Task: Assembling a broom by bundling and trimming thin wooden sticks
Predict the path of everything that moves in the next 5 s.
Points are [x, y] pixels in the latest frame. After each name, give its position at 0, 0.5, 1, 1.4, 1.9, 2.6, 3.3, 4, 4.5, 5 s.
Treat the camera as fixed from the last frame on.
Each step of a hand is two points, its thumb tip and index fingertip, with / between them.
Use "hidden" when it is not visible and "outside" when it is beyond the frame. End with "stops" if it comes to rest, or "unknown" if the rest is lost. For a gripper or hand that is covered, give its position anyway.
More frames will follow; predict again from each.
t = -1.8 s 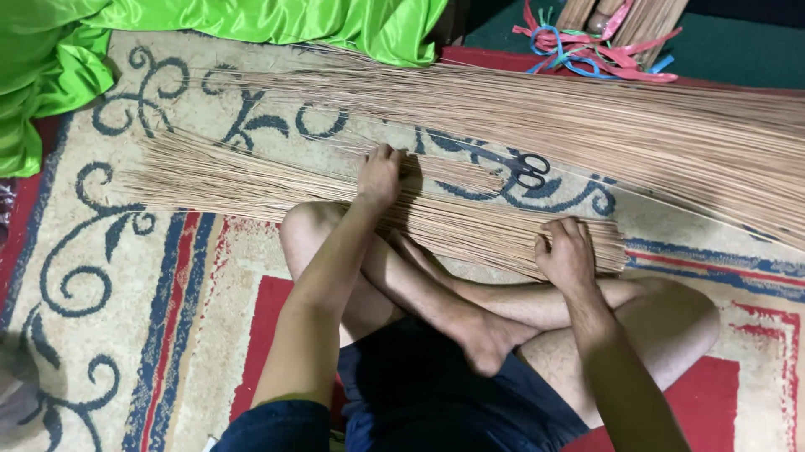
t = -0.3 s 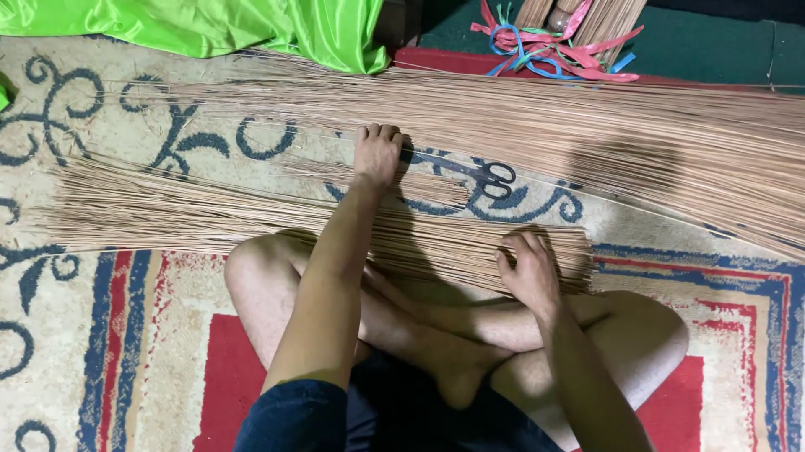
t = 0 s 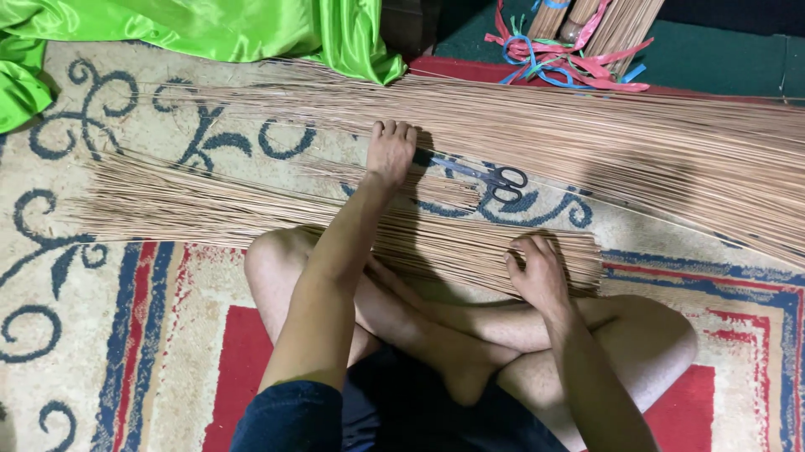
pair of thin wooden sticks: hidden [495, 205] [464, 223] [475, 231] [437, 220] [363, 217] [350, 219] [361, 213] [359, 214] [388, 229]
left hand: [406, 143]/[410, 137] [404, 184]/[402, 180] [371, 212]/[371, 209] [454, 246]/[463, 236] [375, 218]/[377, 215] [421, 230]/[420, 229] [492, 247]/[491, 246] [484, 247]/[489, 245] [484, 249]/[488, 247] [501, 235]/[502, 235]
right hand: [508, 258]/[512, 244] [504, 243]/[510, 227] [514, 238]/[513, 233] [494, 242]/[491, 238] [556, 249]/[558, 242] [544, 252]/[546, 249] [591, 265]/[586, 258] [591, 272]/[584, 266] [594, 271]/[589, 262] [642, 245]/[650, 239]

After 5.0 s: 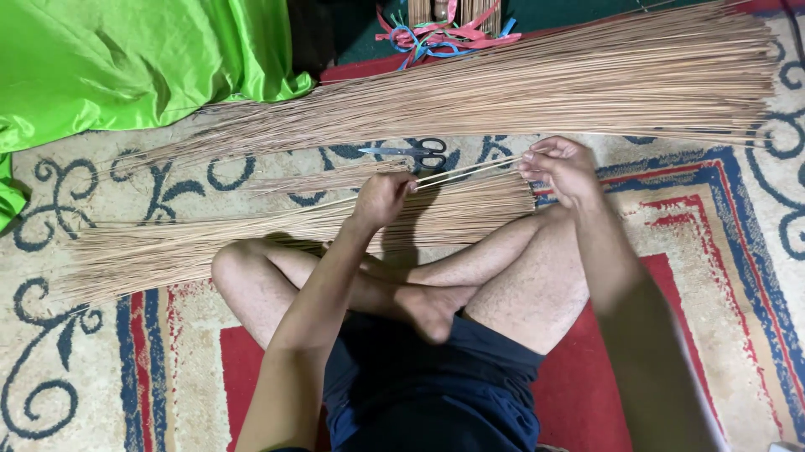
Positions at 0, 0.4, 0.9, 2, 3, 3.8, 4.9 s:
pair of thin wooden sticks: [314, 208] [310, 215] [307, 213] [374, 200] [439, 192] [461, 192] [481, 201]
left hand: [414, 186]/[417, 187] [414, 186]/[419, 186] [399, 189]/[402, 196] [370, 205]/[372, 205] [384, 216]/[387, 212] [381, 209]/[386, 205] [365, 205]/[360, 194]
right hand: [525, 154]/[531, 147] [527, 155]/[551, 138] [525, 155]/[546, 141] [478, 194]/[475, 194] [458, 204]/[454, 200] [450, 202]/[449, 202] [393, 199]/[391, 202]

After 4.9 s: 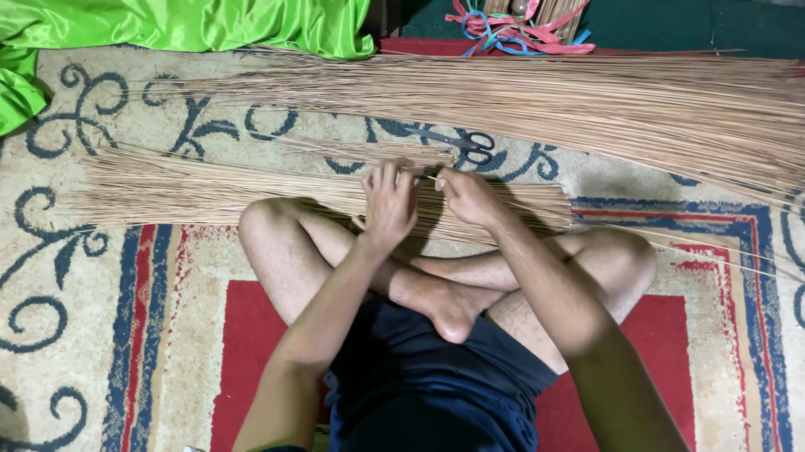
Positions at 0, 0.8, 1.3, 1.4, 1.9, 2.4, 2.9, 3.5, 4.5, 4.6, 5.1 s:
black-handled scissors: [457, 143] [456, 140] [464, 150] [463, 143] [441, 144] [434, 145] [426, 145] stops
pair of thin wooden sticks: [535, 211] [497, 197] [485, 192] [485, 194] [474, 198] [465, 199] [461, 196] [462, 197] [463, 197] [464, 197] [512, 203]
left hand: [413, 190]/[412, 177] [406, 176]/[410, 166] [412, 172]/[417, 159] [413, 172]/[417, 160] [416, 173]/[421, 163] stops
right hand: [444, 190]/[440, 192] [475, 152]/[476, 144] [476, 166]/[484, 160] [478, 160]/[487, 158] [446, 168]/[475, 149] [441, 162]/[466, 142] [433, 159]/[457, 140] [433, 159]/[451, 139] [432, 160]/[451, 138] [433, 161]/[451, 137] [436, 152]/[444, 137]

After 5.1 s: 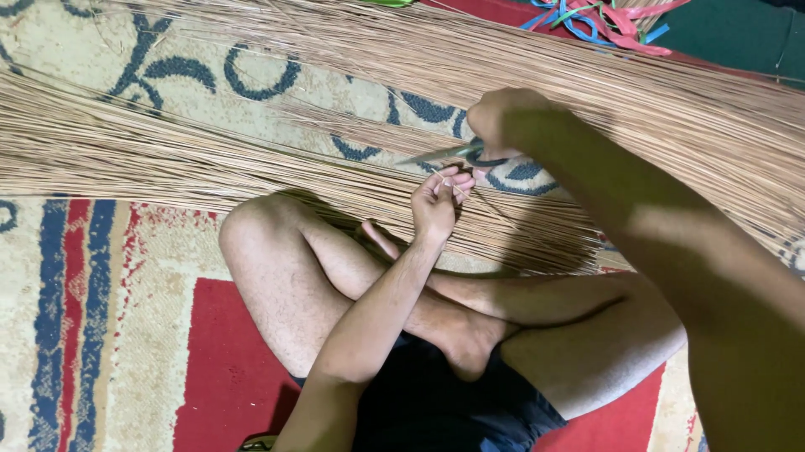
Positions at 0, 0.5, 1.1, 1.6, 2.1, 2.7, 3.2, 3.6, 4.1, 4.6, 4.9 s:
black-handled scissors: [460, 152] [501, 132] [493, 139] stops
pair of thin wooden sticks: [553, 239] [570, 243] [605, 245] [620, 253] [530, 217] [481, 215] hidden hidden hidden hidden hidden
left hand: [448, 180]/[457, 168] [442, 179]/[450, 166] [399, 161]/[405, 148] [452, 197]/[461, 170] [388, 192]/[390, 181] [456, 222]/[456, 217] [395, 206]/[397, 203] [385, 206]/[382, 203] [387, 208]/[382, 198] [422, 225]/[423, 192] [425, 227]/[418, 191]
right hand: [486, 172]/[495, 151] [516, 156]/[525, 140] [530, 213]/[525, 223] [508, 216]/[503, 217] [554, 235]/[549, 231] [501, 229]/[494, 220] [515, 231]/[512, 227] [509, 231]/[509, 232] [507, 233]/[509, 229] [596, 203]/[600, 211] [605, 203]/[592, 225]

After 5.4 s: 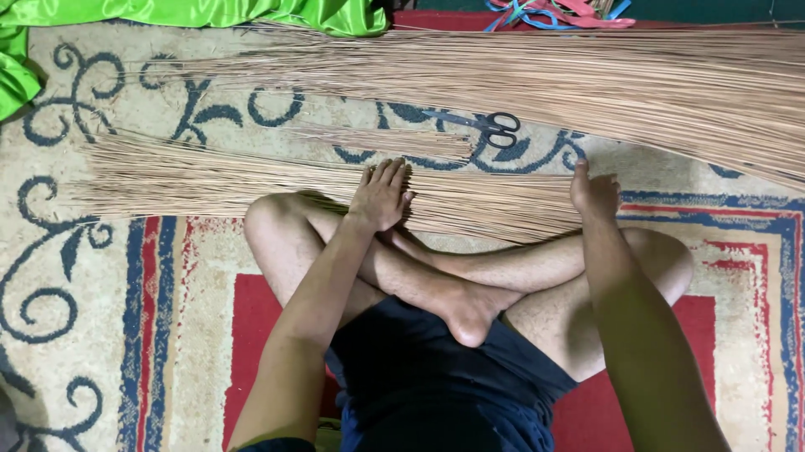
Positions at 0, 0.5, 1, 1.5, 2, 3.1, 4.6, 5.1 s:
left hand: [413, 195]/[404, 168] [401, 180]/[389, 165] [363, 143]/[360, 132] [353, 132]/[351, 124] [370, 167]/[370, 153] [498, 214]/[500, 192] [406, 88]/[407, 88] [364, 159]/[360, 154]
right hand: [579, 159]/[614, 177] [468, 168]/[478, 150] [389, 121]/[389, 116] [411, 127]/[414, 126] [439, 217]/[445, 216] [503, 278]/[535, 276] [461, 98]/[462, 76] [485, 160]/[485, 153]

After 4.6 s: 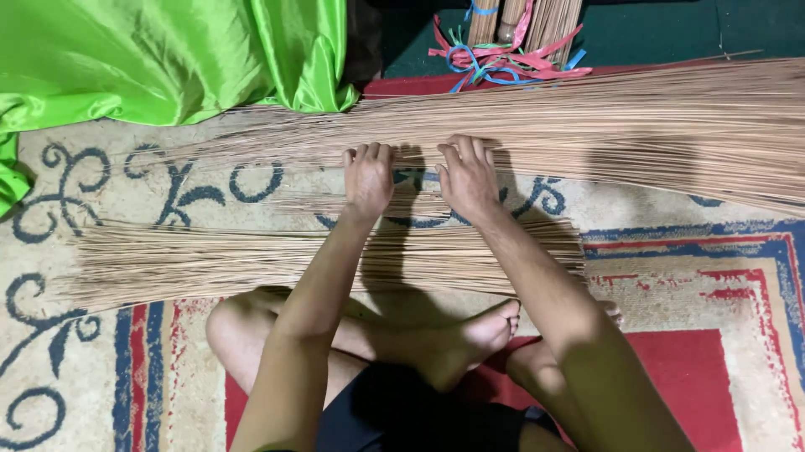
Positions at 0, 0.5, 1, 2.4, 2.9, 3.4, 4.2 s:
pair of thin wooden sticks: hidden [439, 217] [442, 234] [399, 252] [343, 245] [344, 240] [336, 243]
left hand: [387, 161]/[388, 161] [352, 235]/[347, 231] [392, 243]/[394, 242] [439, 259]/[443, 256] [444, 248]/[447, 248] [467, 245]/[474, 248] [462, 239]/[463, 237]
right hand: [441, 169]/[440, 150] [472, 226]/[472, 219] [467, 237]/[467, 231] [454, 258]/[454, 252] [542, 248]/[539, 241] [557, 248]/[556, 247] [574, 249]/[566, 237]

